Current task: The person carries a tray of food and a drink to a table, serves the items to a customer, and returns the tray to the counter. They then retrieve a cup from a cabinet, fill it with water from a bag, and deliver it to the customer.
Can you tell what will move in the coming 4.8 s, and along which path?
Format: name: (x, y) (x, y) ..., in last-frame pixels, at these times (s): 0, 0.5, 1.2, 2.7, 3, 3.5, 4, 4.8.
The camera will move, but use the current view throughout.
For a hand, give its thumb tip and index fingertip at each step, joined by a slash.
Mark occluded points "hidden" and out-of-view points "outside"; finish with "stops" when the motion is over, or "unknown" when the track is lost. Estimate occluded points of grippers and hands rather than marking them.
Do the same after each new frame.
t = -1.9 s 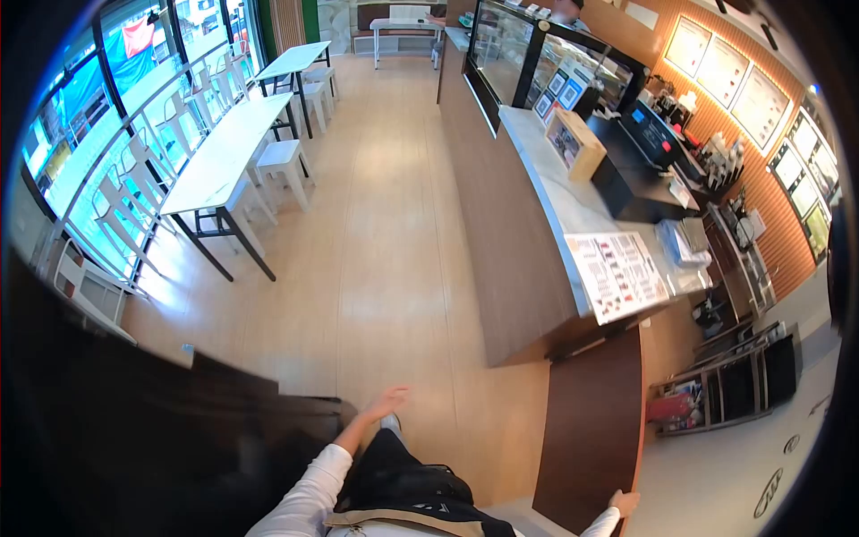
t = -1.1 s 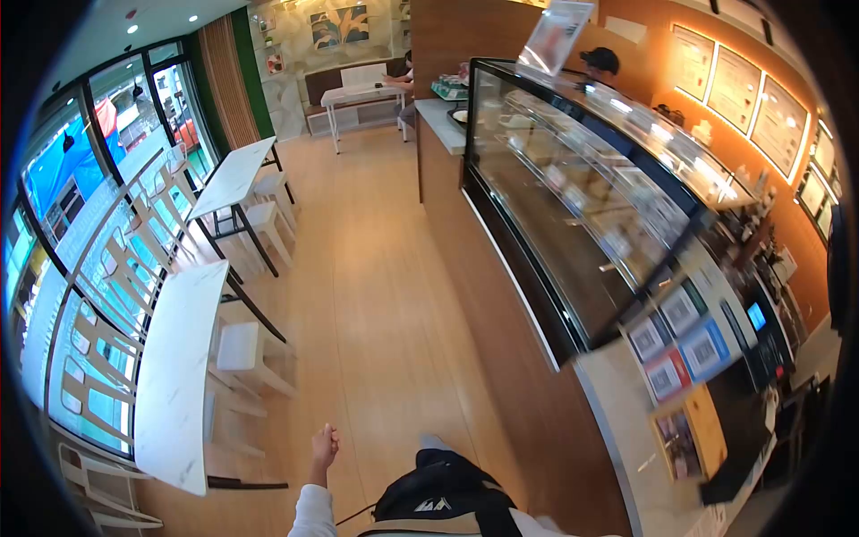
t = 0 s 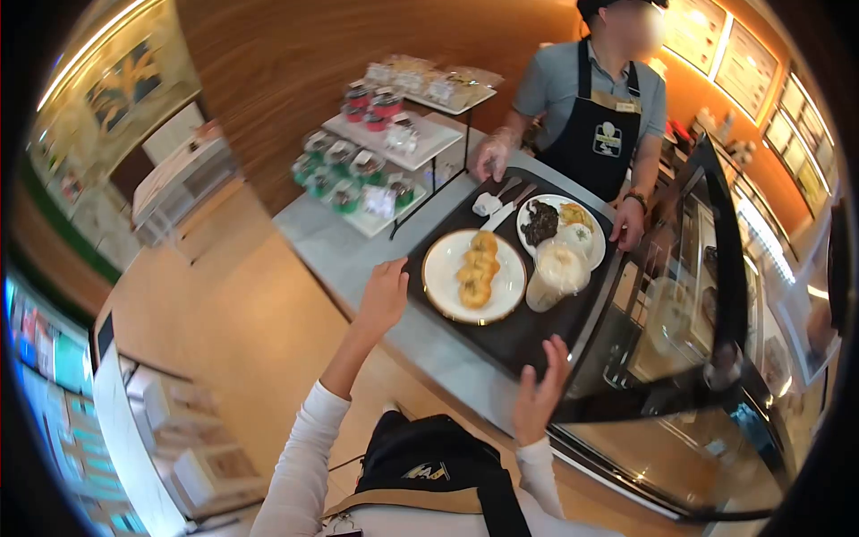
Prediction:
black serving tray: (517, 268) (517, 268) (511, 259) (475, 326) (465, 351) (467, 372) (475, 328) (497, 296)
white plate of rice, meat and vegetables: (561, 231) (561, 231) (561, 233) (549, 282) (544, 300) (538, 308) (544, 282) (554, 263)
gold-rimmed plate with pastry: (474, 275) (474, 275) (471, 274) (417, 349) (403, 375) (412, 399) (417, 352) (442, 309)
plastic cup of iced coffee: (557, 274) (557, 274) (565, 274) (514, 379) (491, 413) (494, 424) (505, 381) (532, 325)
napkin-wrapped spoon and fork: (494, 199) (494, 199) (492, 195) (465, 230) (454, 246) (445, 267) (461, 235) (481, 217)
napkin-wrapped table knife: (507, 209) (507, 209) (505, 206) (483, 244) (471, 261) (464, 281) (477, 248) (496, 228)
left hand: (404, 273)/(403, 259) (421, 249)/(419, 241) (425, 233)/(419, 243) (384, 279)/(378, 293) (368, 306)/(375, 323) (372, 342)/(381, 353) (380, 288)/(381, 300) (416, 243)/(407, 256)
right hand: (535, 367)/(547, 346) (564, 353)/(577, 348) (582, 319)/(588, 319) (541, 390)/(553, 378) (529, 421)/(534, 408) (532, 435)/(538, 421) (542, 392)/(556, 381) (560, 347)/(576, 346)

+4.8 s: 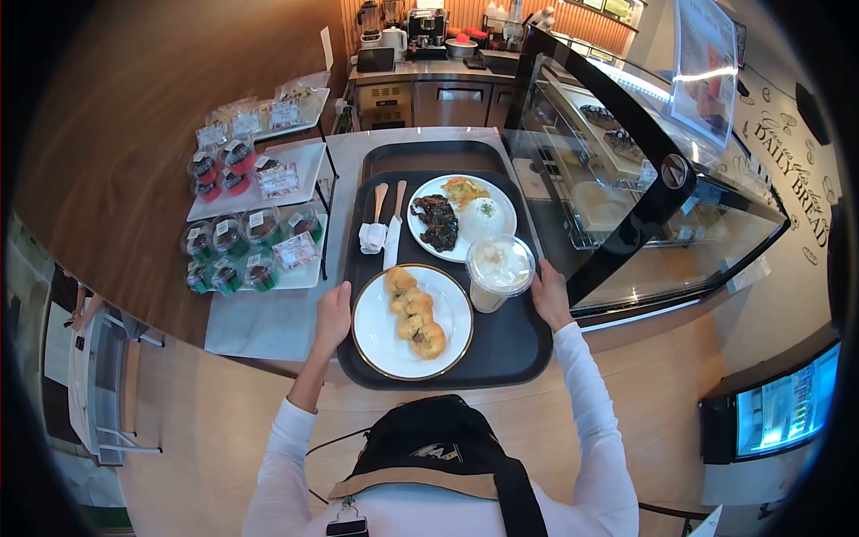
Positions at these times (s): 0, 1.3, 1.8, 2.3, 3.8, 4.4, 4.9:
black serving tray: (443, 275) (442, 279) (444, 279) (439, 280) (434, 285) (434, 277) (444, 327)
white plate of rice, meat and vegetables: (462, 217) (461, 221) (462, 221) (461, 222) (460, 227) (458, 225) (467, 259)
gold-rimmed plate with pastry: (412, 321) (412, 325) (410, 326) (411, 327) (411, 331) (413, 331) (430, 389)
plastic cup of iced coffee: (499, 270) (501, 274) (500, 275) (502, 277) (505, 279) (506, 284) (531, 326)
napkin-wrapped spoon and fork: (374, 224) (374, 228) (375, 227) (374, 230) (373, 233) (374, 231) (365, 280)
napkin-wrapped table knife: (395, 224) (395, 228) (395, 228) (395, 229) (392, 244) (392, 236) (391, 279)
thin wrapped drinking straw: hidden hidden hidden hidden (393, 215) (391, 223) (385, 264)
left hand: (346, 282)/(345, 301) (344, 286)/(343, 306) (344, 286)/(344, 305) (344, 287)/(344, 307) (343, 289)/(344, 308) (344, 290)/(345, 310) (346, 359)/(350, 378)
right hand: (529, 270)/(538, 261) (534, 272)/(535, 271) (535, 273)/(538, 270) (534, 274)/(536, 271) (537, 279)/(537, 272) (538, 282)/(536, 275) (558, 308)/(548, 297)

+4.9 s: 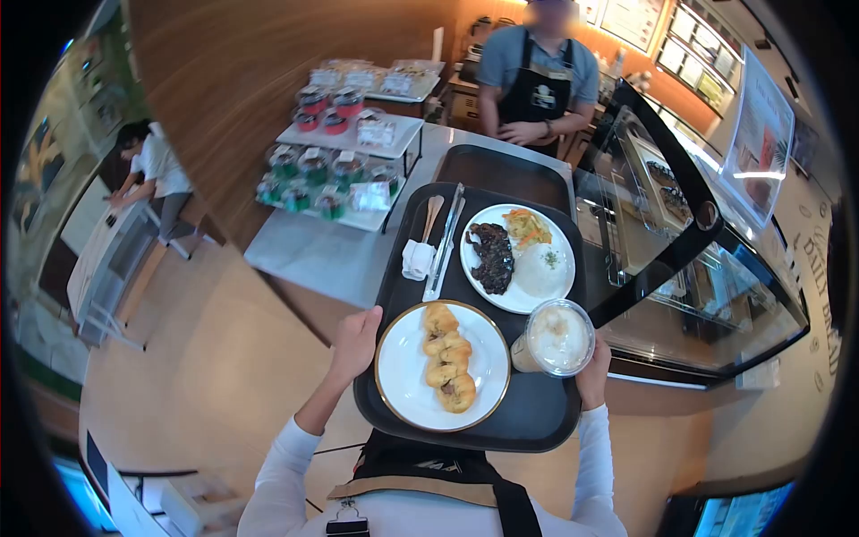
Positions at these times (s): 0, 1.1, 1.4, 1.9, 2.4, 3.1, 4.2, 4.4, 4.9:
black serving tray: (476, 313) (267, 415) (196, 377) (115, 329) (97, 286) (106, 276) stops
white plate of rice, meat and vegetables: (518, 258) (221, 391) (152, 344) (88, 298) (79, 262) (92, 253) (95, 254) (95, 254) (95, 239)
gold-rimmed plate with pastry: (442, 367) (262, 479) (185, 429) (97, 352) (82, 298) (93, 284) stops
plastic cup of iced coffee: (556, 338) (301, 413) (209, 372) (109, 312) (93, 268) (104, 261) stops
napkin-wrapped spoon and fork: (423, 244) (192, 421) (138, 384) (79, 336) (72, 292) (83, 277) stops
napkin-wrapped table knife: (446, 252) (210, 405) (152, 371) (89, 329) (79, 287) (90, 275) stops
thin wrapped drinking straw: (446, 238) (198, 404) (142, 369) (82, 326) (75, 285) (87, 273) stops
left hand: (377, 308)/(370, 330) (209, 476)/(226, 482) (153, 432)/(168, 447) (87, 367)/(94, 376) (75, 313)/(80, 317) (84, 295)/(88, 299) (88, 297)/(91, 302) (87, 296)/(90, 301) (79, 308)/(80, 310)
right hand: (583, 333)/(577, 322) (308, 397)/(302, 392) (211, 345)/(211, 338) (115, 288)/(116, 286) (96, 251)/(98, 251) (108, 246)/(112, 245) (102, 242)/(103, 245) (102, 242)/(102, 246) (103, 231)/(103, 233)

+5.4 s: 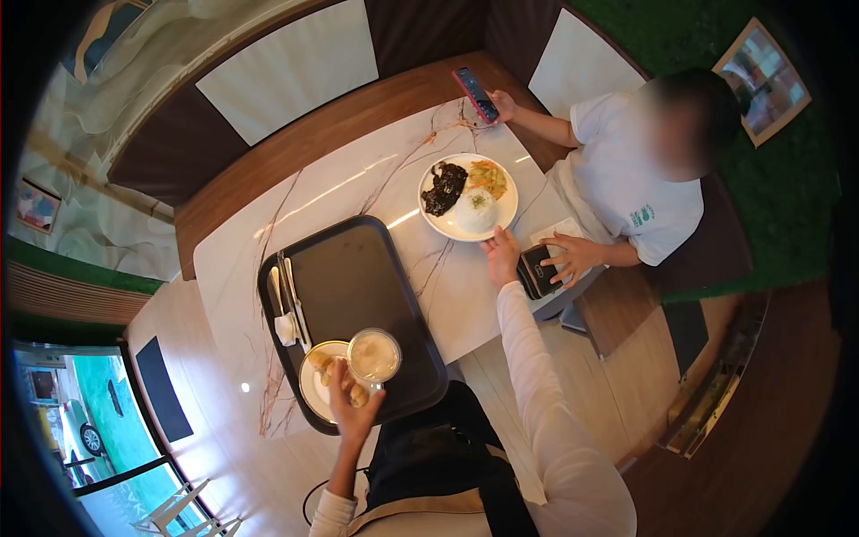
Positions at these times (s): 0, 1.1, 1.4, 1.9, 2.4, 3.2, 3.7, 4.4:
white plate of rice, meat and vegetables: (468, 197) (489, 189) stops
gold-rimmed plate with pastry: (330, 380) (330, 380) (330, 380) (330, 380) (337, 386) (461, 303) (473, 298) (470, 295)
plastic cup of iced coffee: (373, 357) (413, 194) (415, 171) stops
thin wrapped drinking straw: (290, 298) (290, 298) (290, 298) (290, 298) (290, 298) (292, 278) (441, 233) hidden
left hand: (381, 393)/(340, 364) (437, 205)/(398, 187) (438, 181)/(401, 166) (283, 327)/(272, 316) (284, 391)/(283, 389) (298, 295)/(295, 297) (424, 243)/(421, 241) (386, 179)/(387, 180)
right hand: (499, 227)/(493, 222) (498, 220)/(497, 222) (490, 251)/(499, 242) (404, 379)/(400, 364) (376, 375)/(376, 367) (501, 324)/(500, 319) (506, 319)/(503, 313) (508, 323)/(510, 309)

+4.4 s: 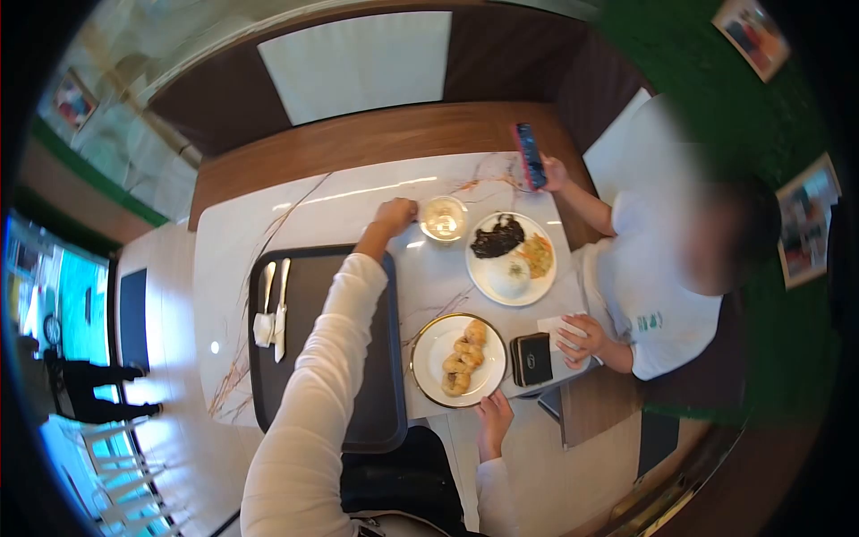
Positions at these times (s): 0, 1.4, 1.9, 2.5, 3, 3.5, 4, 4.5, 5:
black serving tray: (327, 346) (327, 346) (327, 346) (327, 346) (328, 353) (288, 350) (286, 351) (266, 377) (283, 514)
napkin-wrapped spoon and fork: (266, 311) (247, 326) (472, 300) (470, 300) (460, 305) (460, 305) (460, 305) (460, 305) hidden
napkin-wrapped table knife: (282, 310) (287, 333) (415, 457) (455, 447) (399, 351) (398, 303) (410, 303) (393, 325) (393, 325)
left hand: (413, 214)/(414, 215) (242, 340)/(244, 340) (453, 291)/(458, 280) (458, 301)/(454, 286) (309, 273)/(297, 249) (270, 276)/(262, 254) (266, 259)/(259, 257) (215, 279)/(205, 280) outside
right hand: (486, 399)/(493, 385) (290, 359)/(292, 353) (392, 477)/(398, 467) (425, 465)/(431, 455) (397, 378)/(398, 370) (377, 306)/(381, 301) (398, 300)/(404, 306) (339, 443)/(354, 436) (361, 536)/(362, 529)

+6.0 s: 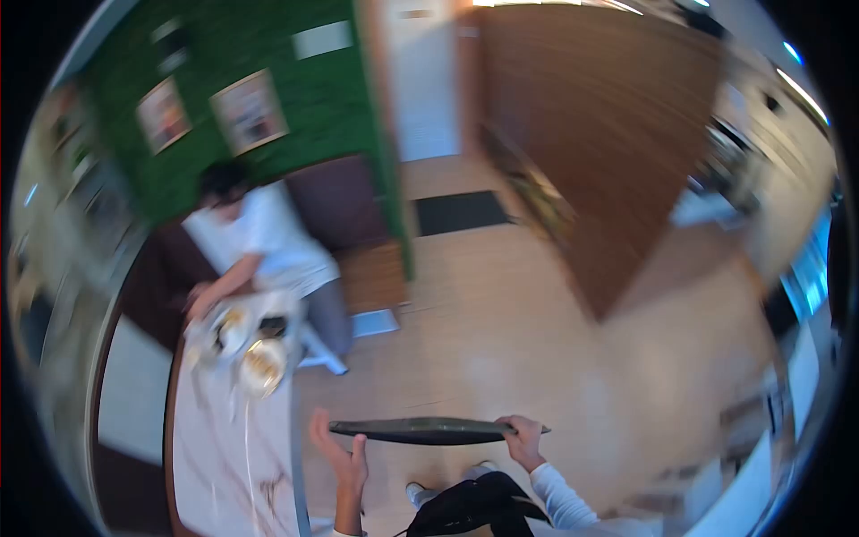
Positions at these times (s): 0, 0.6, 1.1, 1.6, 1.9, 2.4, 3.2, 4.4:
black serving tray: (436, 431) (738, 325) (729, 214) (686, 174) (674, 178) hidden hidden hidden
left hand: (358, 433)/(327, 417) (684, 332)/(679, 335) (717, 203)/(716, 208) (690, 175)/(686, 179) (676, 178)/(671, 180) (740, 228)/(737, 231) (777, 210)/(776, 211) (777, 210)/(774, 209)
right hand: (499, 428)/(499, 424) (786, 336)/(781, 338) (762, 226)/(761, 222) (741, 190)/(735, 191) (753, 252)/(748, 255) (778, 260)/(772, 262) (794, 222)/(792, 223) (781, 220)/(777, 219)

